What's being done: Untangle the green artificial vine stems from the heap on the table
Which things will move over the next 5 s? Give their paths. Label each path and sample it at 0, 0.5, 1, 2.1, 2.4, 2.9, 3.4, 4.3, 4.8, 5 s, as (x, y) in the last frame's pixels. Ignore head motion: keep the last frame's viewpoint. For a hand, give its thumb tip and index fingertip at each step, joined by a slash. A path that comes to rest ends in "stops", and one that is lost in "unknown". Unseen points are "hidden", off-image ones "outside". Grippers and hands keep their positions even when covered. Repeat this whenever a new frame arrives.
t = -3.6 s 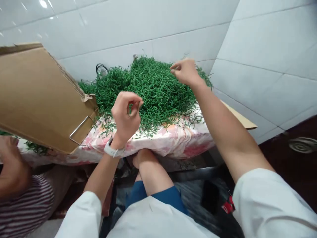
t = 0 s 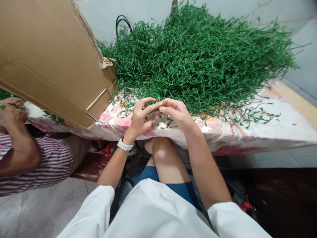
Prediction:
left hand: (158, 112)/(161, 105) (164, 117)/(153, 96) (154, 113)/(156, 110) (142, 113)/(149, 108) (144, 111)/(150, 110) (143, 111)/(149, 108) (144, 111)/(149, 109) (143, 114)/(149, 109) (143, 110)/(149, 109) (143, 110)/(149, 110)
right hand: (155, 108)/(157, 109) (167, 98)/(165, 106) (206, 97)/(197, 107) (159, 121)/(154, 119) (212, 109)/(209, 119) (201, 74)/(213, 61) (153, 118)/(154, 119) (161, 108)/(159, 102) unknown

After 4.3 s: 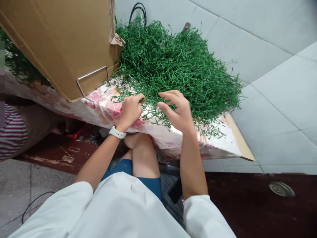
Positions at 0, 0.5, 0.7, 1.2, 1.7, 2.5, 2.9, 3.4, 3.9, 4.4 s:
green artificial vine stem: hidden hidden hidden hidden hidden hidden hidden hidden (159, 100) (147, 90)
left hand: (138, 105)/(145, 103) (139, 102)/(144, 103) (139, 102)/(144, 103) (139, 104)/(145, 105) (140, 100)/(143, 102) (147, 100)/(143, 104) (146, 101)/(145, 103) (150, 102)/(149, 102) (151, 104)/(150, 97) (152, 88)/(154, 90)

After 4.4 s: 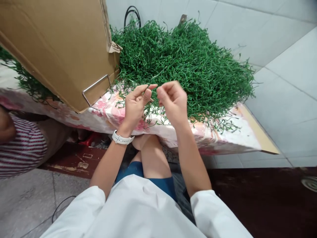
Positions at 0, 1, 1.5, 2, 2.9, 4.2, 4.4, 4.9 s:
green artificial vine stem: (148, 93) (147, 111) (140, 107) (143, 106) (135, 104) (156, 84) (174, 21) outside
left hand: (154, 90)/(156, 92) (145, 106)/(141, 105) (137, 92)/(138, 97) (143, 92)/(144, 99) (138, 98)/(133, 100) (157, 69)/(155, 81) (183, 10)/(176, 29) outside
right hand: (156, 87)/(157, 88) (157, 115)/(152, 119) (182, 89)/(182, 88) (139, 107)/(145, 109) (153, 121)/(168, 128) (165, 77)/(167, 90) (171, 34)/(174, 49) outside

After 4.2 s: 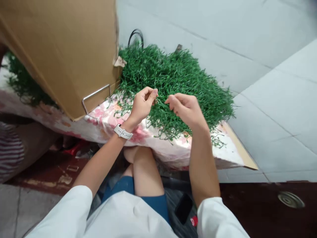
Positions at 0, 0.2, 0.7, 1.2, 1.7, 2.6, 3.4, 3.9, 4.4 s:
green artificial vine stem: (158, 100) (178, 52) outside (212, 25) (217, 21) (235, 10) (249, 14) (238, 28) (223, 17)
left hand: (160, 87)/(157, 97) (185, 45)/(178, 58) outside/(241, 4) outside/(215, 11) outside (237, 7)/(227, 11) (248, 25)/(230, 33) (245, 11)/(230, 30) outside/(229, 4)
right hand: (168, 95)/(168, 106) (177, 63)/(176, 73) (249, 6)/(227, 31) (250, 1)/(210, 28) outside/(219, 33) (244, 20)/(228, 31) (268, 4)/(233, 31) outside/(247, 32) unknown

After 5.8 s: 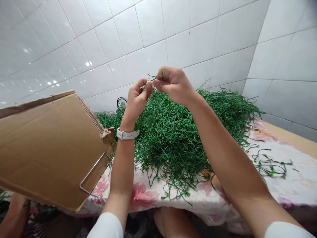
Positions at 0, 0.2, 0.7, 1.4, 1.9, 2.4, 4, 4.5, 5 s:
green artificial vine stem: (151, 80) (146, 85) (146, 84) (145, 78) (146, 73) (121, 71) hidden hidden hidden
long branching green vine stem: hidden hidden hidden hidden hidden hidden hidden (154, 90) (166, 78)
left hand: (152, 78)/(149, 89) (141, 75)/(146, 90) (126, 73)/(146, 82) (140, 76)/(147, 73) (138, 75)/(145, 79) (123, 74)/(124, 85) (138, 89)/(136, 84) (153, 79)/(162, 89) (163, 95)/(165, 93)
right hand: (147, 81)/(161, 84) (149, 70)/(158, 79) (166, 58)/(179, 73) (150, 73)/(156, 86) (152, 71)/(156, 85) (181, 70)/(179, 77) (165, 92)/(170, 91) (148, 76)/(158, 90) (173, 48)/(169, 66)

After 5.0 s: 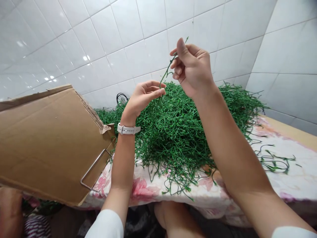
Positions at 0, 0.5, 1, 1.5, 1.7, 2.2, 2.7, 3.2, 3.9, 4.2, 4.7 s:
long branching green vine stem: (167, 69) (143, 61) (122, 60) (111, 79) (100, 78) (119, 55) (139, 61) (152, 69) (125, 56) (131, 56) (116, 66)
left hand: (165, 89)/(166, 87) (146, 75)/(148, 72) (126, 72)/(126, 71) (114, 83)/(109, 76) (103, 80)/(100, 78) (127, 70)/(127, 71) (154, 79)/(143, 66) (147, 96)/(150, 80) (136, 77)/(125, 62) (143, 75)/(134, 64) (134, 75)/(119, 67)
right hand: (177, 34)/(171, 57) (147, 78)/(158, 84) (152, 83)/(160, 89) (182, 84)/(179, 90) (175, 62)/(176, 72) (146, 74)/(154, 86) (150, 78)/(153, 82) (156, 84)/(157, 87) (176, 78)/(173, 77) (149, 67)/(158, 83) (148, 87)/(163, 90)

